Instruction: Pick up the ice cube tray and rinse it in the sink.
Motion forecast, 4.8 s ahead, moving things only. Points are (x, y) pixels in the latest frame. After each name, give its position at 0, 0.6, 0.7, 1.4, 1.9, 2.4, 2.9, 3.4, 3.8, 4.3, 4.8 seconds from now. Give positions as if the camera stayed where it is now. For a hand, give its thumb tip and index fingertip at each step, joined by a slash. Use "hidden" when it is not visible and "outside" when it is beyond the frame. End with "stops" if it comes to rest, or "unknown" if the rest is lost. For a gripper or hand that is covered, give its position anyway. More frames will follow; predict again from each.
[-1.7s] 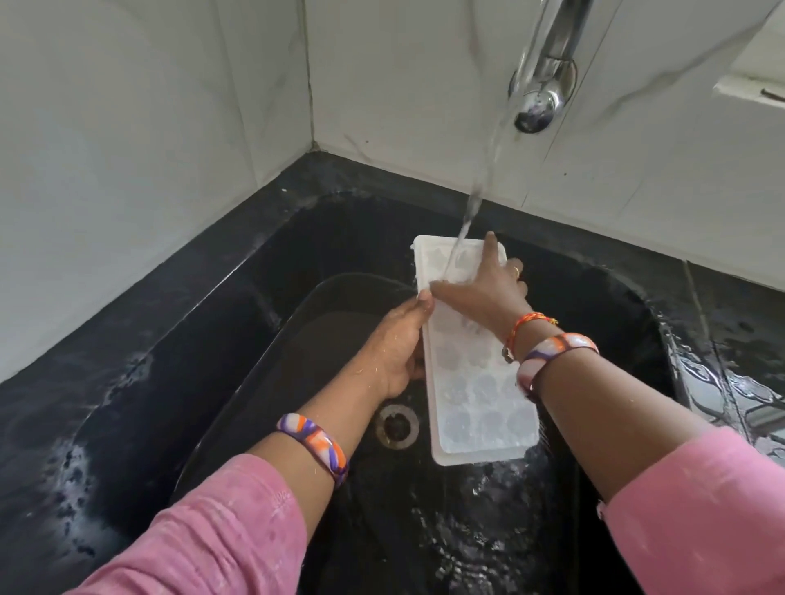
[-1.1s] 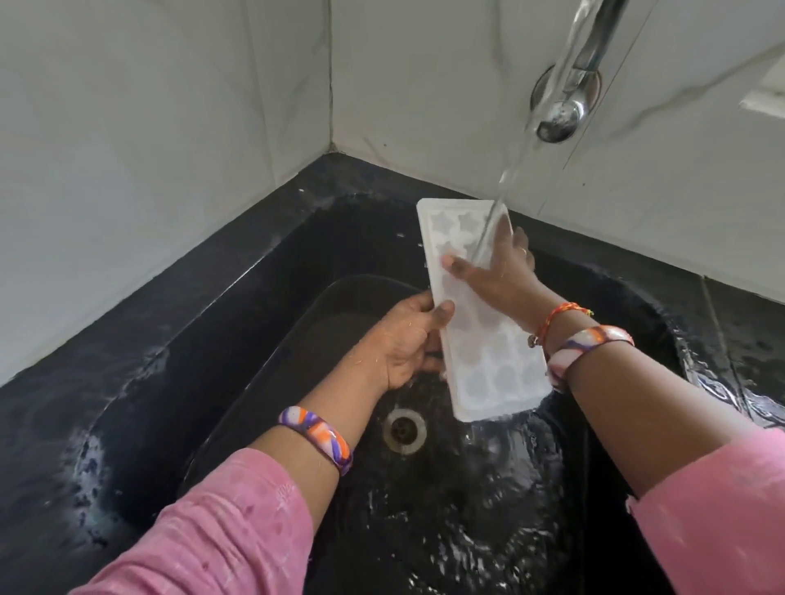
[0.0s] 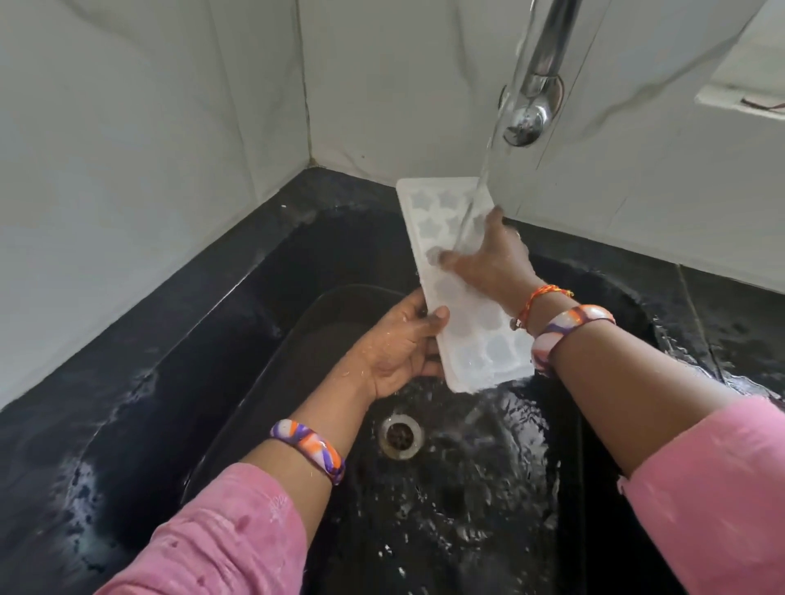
white ice cube tray: (464, 285) (458, 282) (462, 282) (433, 248) (437, 243) (427, 250) (411, 250) (418, 279) (408, 295) (413, 373) (445, 416)
chrome tap handle: (522, 128) (522, 128) (522, 128) (522, 128) (522, 128) (522, 128) (522, 128) (535, 116) (521, 130) (527, 120) (527, 120)
left hand: (450, 308)/(463, 291) (451, 304)/(461, 288) (456, 306)/(467, 291) (423, 280)/(445, 278) (431, 274)/(456, 273) (394, 237)/(451, 257) (382, 230)/(414, 263) (412, 275)/(428, 286) (407, 297)/(426, 298) (387, 353)/(404, 366) (371, 430)/(374, 430)
right hand: (420, 248)/(483, 212) (435, 284)/(496, 214) (442, 276)/(505, 197) (415, 272)/(467, 203) (427, 270)/(491, 206) (416, 276)/(481, 211) (423, 309)/(452, 236) (506, 95)/(513, 122) (521, 111)/(492, 140) (477, 395)/(470, 378) (554, 467)/(554, 428)

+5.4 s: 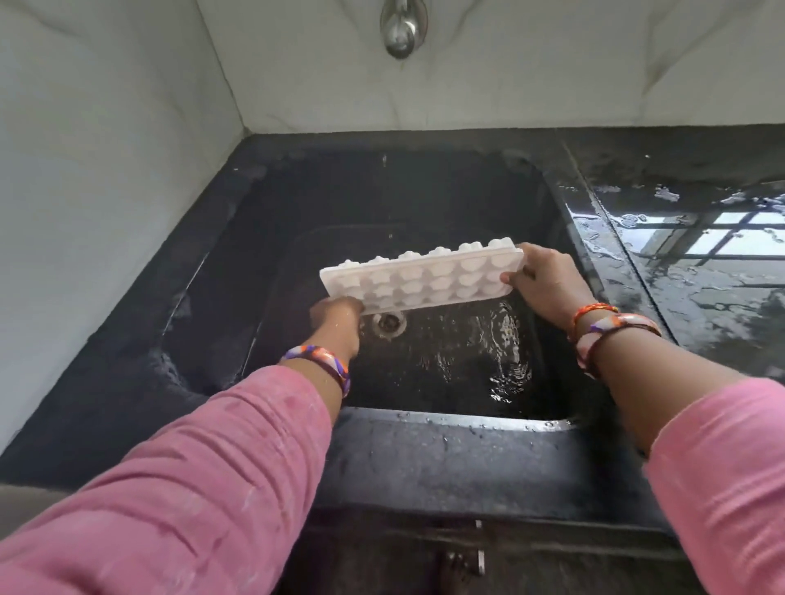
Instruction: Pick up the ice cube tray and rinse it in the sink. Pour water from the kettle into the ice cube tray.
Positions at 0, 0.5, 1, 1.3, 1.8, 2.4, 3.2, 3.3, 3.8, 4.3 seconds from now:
white ice cube tray: (423, 278) (680, 197) outside outside hidden outside outside outside outside outside
left hand: (362, 301)/(349, 300) (581, 189)/(560, 192) outside outside outside outside outside outside outside outside
right hand: (506, 267)/(506, 250) (779, 243)/outside outside unknown

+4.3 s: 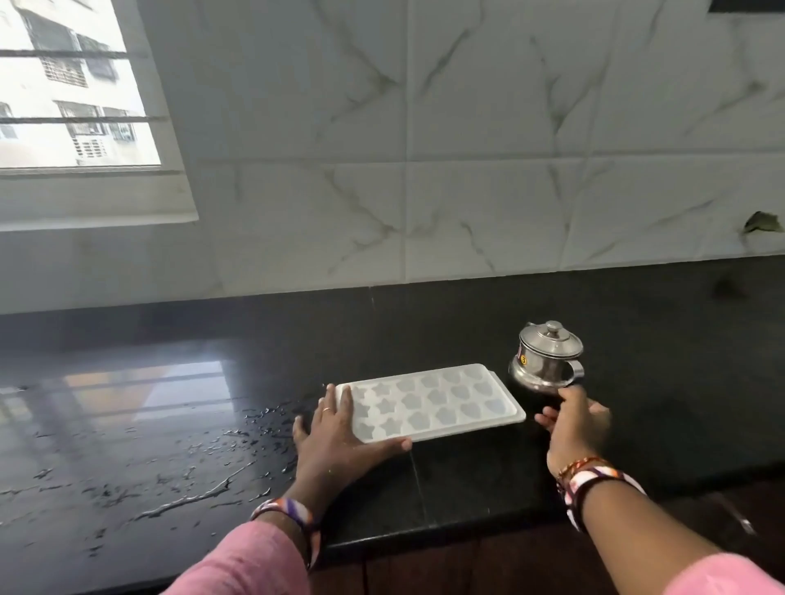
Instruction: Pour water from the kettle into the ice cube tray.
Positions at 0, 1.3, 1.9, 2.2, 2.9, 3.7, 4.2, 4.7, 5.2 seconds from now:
small steel kettle with lid: (547, 358) (408, 354) (402, 357) (405, 359) (405, 356) (426, 343) (436, 337) (451, 332) (463, 331)
left hand: (408, 435)/(346, 379) (334, 410)/(342, 405) stops
right hand: (562, 389)/(561, 393) (405, 315)/(414, 322) (378, 314)/(392, 332) (379, 317)/(395, 335) (369, 316)/(393, 329) (406, 298)/(427, 317) (412, 293)/(438, 311) (440, 284)/(455, 305) (442, 282)/(464, 306)

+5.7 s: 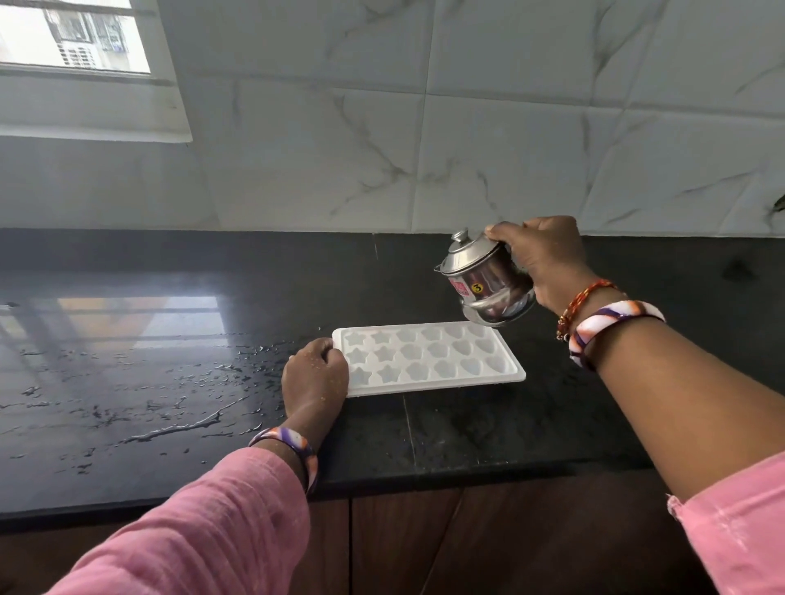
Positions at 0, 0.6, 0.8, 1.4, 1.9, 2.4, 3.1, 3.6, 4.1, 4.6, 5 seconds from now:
small steel kettle with lid: (486, 280) (503, 285) (506, 284) (521, 280) (532, 283) (531, 278) (547, 288) (550, 286) (560, 303) (560, 300) (541, 294)
right hand: (485, 227)/(500, 247) (491, 232)/(518, 261) (498, 232)/(521, 260) (521, 226)/(532, 252) (524, 230)/(540, 255) (543, 225)/(548, 252) (544, 235)/(552, 260) (568, 235)/(572, 259) (562, 248)/(579, 282) (571, 245)/(573, 273) (554, 239)/(559, 269)

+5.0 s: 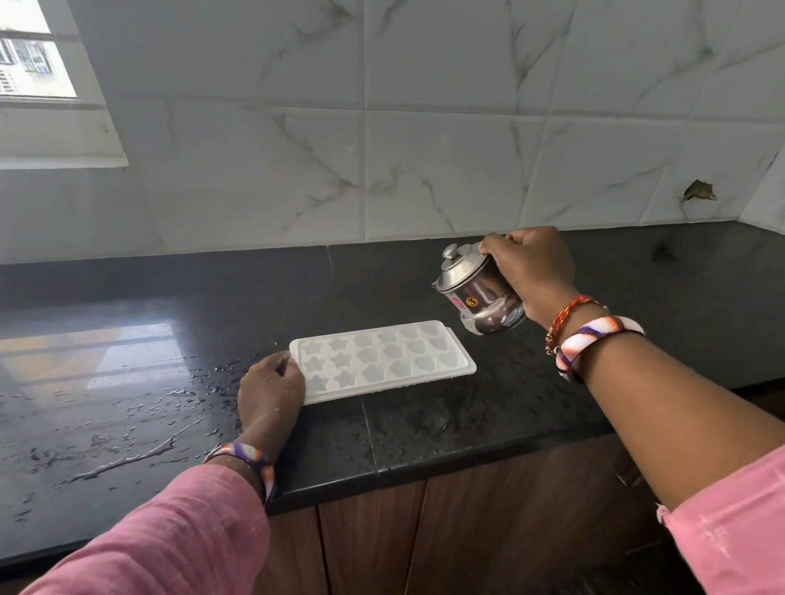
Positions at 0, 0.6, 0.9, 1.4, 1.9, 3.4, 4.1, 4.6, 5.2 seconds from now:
small steel kettle with lid: (478, 290) (475, 291) (477, 291) (457, 285) (445, 287) (417, 288) (393, 288) (388, 296) (370, 289)
right hand: (485, 238)/(492, 265) (474, 239)/(493, 269) (481, 238)/(489, 266) (456, 233)/(475, 262) (441, 238)/(465, 266) (412, 242)/(439, 268) (385, 242)/(418, 267) (372, 250)/(394, 273) (363, 240)/(391, 267)

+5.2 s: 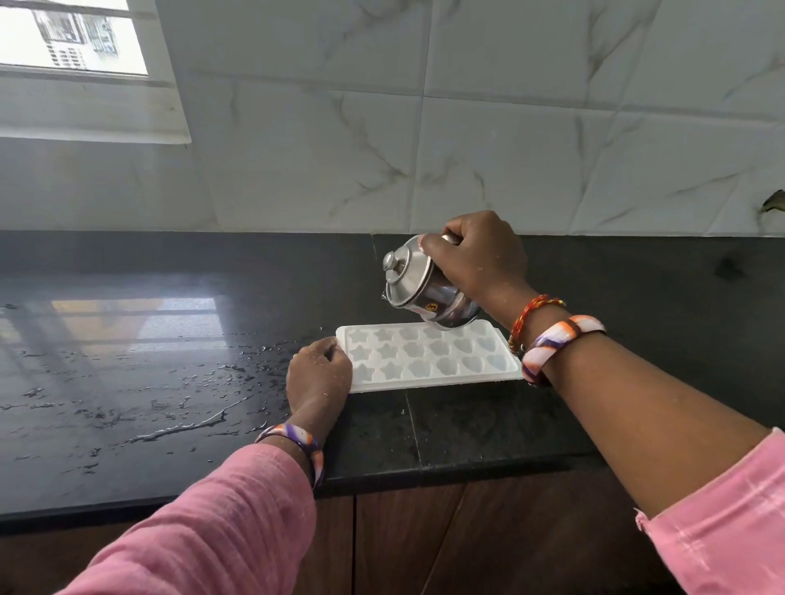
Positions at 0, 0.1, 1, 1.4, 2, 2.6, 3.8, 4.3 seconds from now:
small steel kettle with lid: (430, 282) (425, 282) (423, 282) (422, 291) (427, 300) (456, 297) (482, 294) (489, 301)
right hand: (427, 231)/(455, 262) (418, 232)/(451, 261) (424, 224)/(453, 257) (413, 238)/(442, 271) (418, 246)/(449, 279) (446, 244)/(469, 278) (481, 239)/(512, 275) (474, 248)/(502, 277)

